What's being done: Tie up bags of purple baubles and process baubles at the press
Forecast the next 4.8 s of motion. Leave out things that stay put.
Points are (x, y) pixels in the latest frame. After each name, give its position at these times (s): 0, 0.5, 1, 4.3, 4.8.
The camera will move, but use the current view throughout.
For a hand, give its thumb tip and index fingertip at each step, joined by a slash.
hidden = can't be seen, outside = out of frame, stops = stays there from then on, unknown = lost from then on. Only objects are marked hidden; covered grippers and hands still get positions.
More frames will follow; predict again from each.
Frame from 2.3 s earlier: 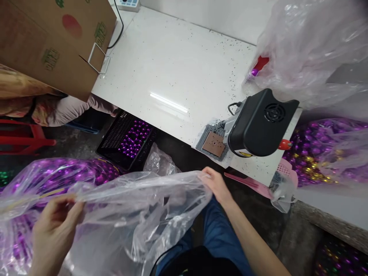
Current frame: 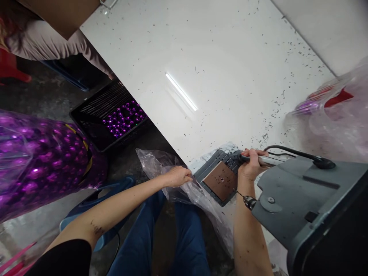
empty clear plastic bag: (190, 192) (192, 192) (196, 191) (192, 187) (191, 203)
black and grey drill press: (302, 203) (319, 198) (344, 196) hidden (363, 241)
left hand: (191, 179)/(188, 181) (190, 177)/(190, 180) (199, 169)/(195, 174) (186, 161)/(188, 156) (184, 201)/(177, 211)

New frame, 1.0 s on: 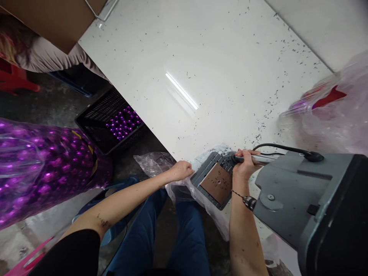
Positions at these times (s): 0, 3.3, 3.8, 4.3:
empty clear plastic bag: (190, 192) (184, 188) (185, 202) (197, 270)
black and grey drill press: (302, 199) hidden (313, 238) (313, 238)
left hand: (193, 170)/(189, 175) (178, 164)/(180, 160) (178, 200)/(172, 210) (118, 268)/(118, 257)

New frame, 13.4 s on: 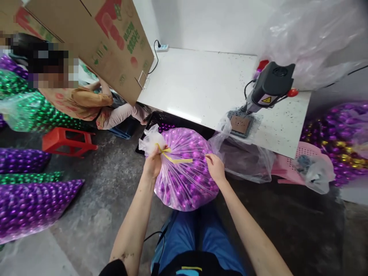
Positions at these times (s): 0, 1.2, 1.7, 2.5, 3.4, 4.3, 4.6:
yellow tie strip: (171, 157) (200, 148) (195, 180) (181, 186) (191, 195) (190, 191) (186, 192)
right hand: (203, 155)/(204, 155) (226, 144)/(228, 157) (199, 170)/(196, 172) (190, 165)/(192, 168) (193, 167)/(190, 169) (194, 170)/(192, 169) (192, 170)/(191, 172)

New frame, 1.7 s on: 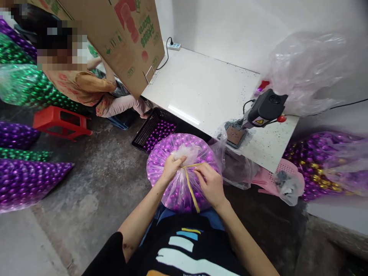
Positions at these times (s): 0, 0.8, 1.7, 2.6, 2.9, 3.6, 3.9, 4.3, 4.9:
yellow tie strip: (189, 181) (176, 185) (183, 193) (182, 190) (179, 190) (181, 178) (183, 177) (198, 170) (185, 174)
left hand: (187, 156)/(187, 155) (184, 155)/(183, 158) (187, 160)/(185, 161) (183, 161)/(183, 160) (178, 163)/(176, 159) (180, 183)/(175, 182) (179, 179)/(179, 180) (181, 175)/(176, 179) (180, 175)/(174, 179)
right hand: (194, 173)/(190, 174) (186, 168)/(187, 170) (188, 170)/(185, 170) (189, 172)/(187, 171) (187, 172)/(186, 173) (184, 178)/(181, 179) (186, 175)/(185, 177) (185, 173)/(183, 174) (187, 169)/(190, 173)

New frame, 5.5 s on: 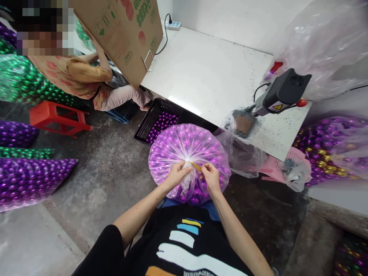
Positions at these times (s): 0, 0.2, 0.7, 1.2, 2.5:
yellow tie strip: (196, 166) (195, 165) (193, 167) (193, 170) (203, 173)
left hand: (192, 167)/(189, 171) (192, 168)/(187, 172) (190, 170)/(185, 173) (194, 170)/(191, 172) (187, 162)/(183, 164)
right hand: (199, 162)/(199, 168) (198, 165)/(196, 167) (194, 165)/(194, 168) (194, 165)/(192, 168) (187, 161)/(186, 163)

